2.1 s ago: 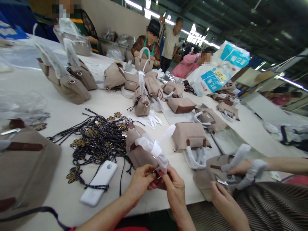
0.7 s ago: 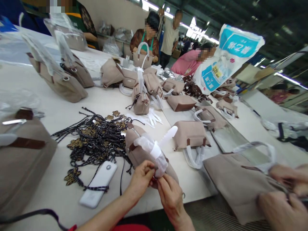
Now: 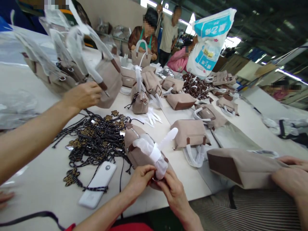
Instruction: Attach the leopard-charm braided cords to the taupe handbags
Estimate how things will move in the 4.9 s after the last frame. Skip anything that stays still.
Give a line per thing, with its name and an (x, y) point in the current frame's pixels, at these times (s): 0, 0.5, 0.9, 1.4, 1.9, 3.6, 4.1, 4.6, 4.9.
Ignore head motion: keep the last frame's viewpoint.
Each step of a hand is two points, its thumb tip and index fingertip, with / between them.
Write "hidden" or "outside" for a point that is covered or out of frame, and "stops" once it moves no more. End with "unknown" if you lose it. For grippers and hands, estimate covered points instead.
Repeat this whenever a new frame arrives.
taupe handbag with white-wrapped handles: (146, 156) (146, 156) (146, 156) (149, 156) (150, 157) (153, 152) (152, 147) (155, 155) (153, 158)
left hand: (157, 172)/(158, 178) (157, 173)/(159, 177) (156, 175)/(159, 181) (158, 175)/(162, 172) (157, 176)/(158, 180) unknown
right hand: (160, 181)/(155, 175) (159, 181)/(156, 178) (160, 180)/(156, 180) (161, 176)/(158, 181) (161, 179)/(158, 185) (224, 161)/(222, 157) (217, 166)/(215, 162) (191, 180)/(191, 173) (170, 181)/(165, 182)

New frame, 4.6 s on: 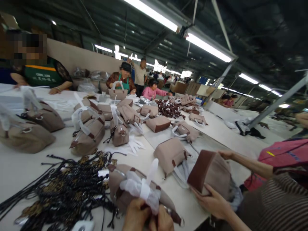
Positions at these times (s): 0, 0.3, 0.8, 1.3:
left hand: (151, 209)/(153, 211) (150, 211)/(153, 209) (158, 212)/(154, 218) (154, 201)/(153, 210)
right hand: (175, 207)/(174, 199) (156, 219)/(152, 222) (157, 219)/(153, 217) (155, 217)/(152, 210)

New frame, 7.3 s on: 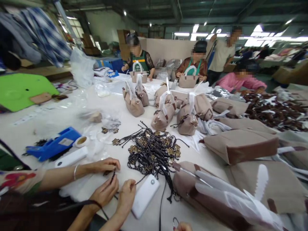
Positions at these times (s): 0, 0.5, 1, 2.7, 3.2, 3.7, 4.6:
braided cord with leopard charm: hidden hidden hidden hidden (175, 189) (203, 217) outside
left hand: (134, 185)/(136, 184) (114, 179)/(117, 174) (109, 178)/(111, 175) (162, 164)/(164, 165) (186, 193)/(178, 189) unknown

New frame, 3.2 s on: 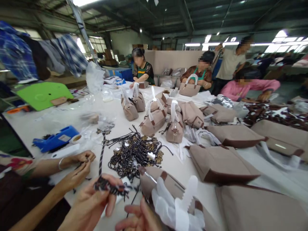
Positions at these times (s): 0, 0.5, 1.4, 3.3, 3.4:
braided cord with leopard charm: (106, 183) (138, 220) outside outside outside

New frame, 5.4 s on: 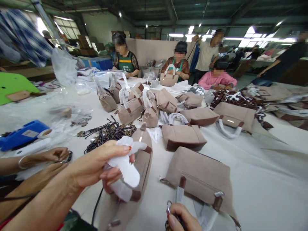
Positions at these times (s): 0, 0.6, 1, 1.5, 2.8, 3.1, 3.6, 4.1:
taupe handbag with white-wrapped handles: (129, 183) (133, 167) stops
braided cord with leopard charm: hidden (155, 214) (149, 215) (145, 214) (129, 217) (128, 213) (135, 209) (143, 214)
left hand: (133, 150)/(133, 162) (136, 184)/(142, 177) (155, 191)/(150, 200) (150, 192)/(144, 201) (133, 214)/(136, 209) (130, 211)/(135, 208) (136, 210)/(142, 206) (145, 207)/(143, 214)

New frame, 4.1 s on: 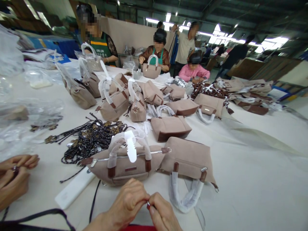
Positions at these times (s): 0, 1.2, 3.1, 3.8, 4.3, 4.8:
taupe handbag with white-wrapped handles: (128, 166) (125, 165) (123, 167) (120, 170) (123, 168) (122, 168)
braided cord with leopard charm: (148, 205) (171, 179) (145, 177) (141, 182) (143, 177) (142, 171)
left hand: (149, 198)/(148, 205) (151, 153)/(151, 154) (147, 161)/(145, 161) (135, 177)/(145, 173) (136, 168)/(144, 167) (142, 186)/(143, 170)
right hand: (152, 208)/(150, 214) (159, 163)/(155, 165) (153, 176)/(151, 171) (147, 163)/(142, 161) (149, 160)/(143, 152) (153, 162)/(147, 158)

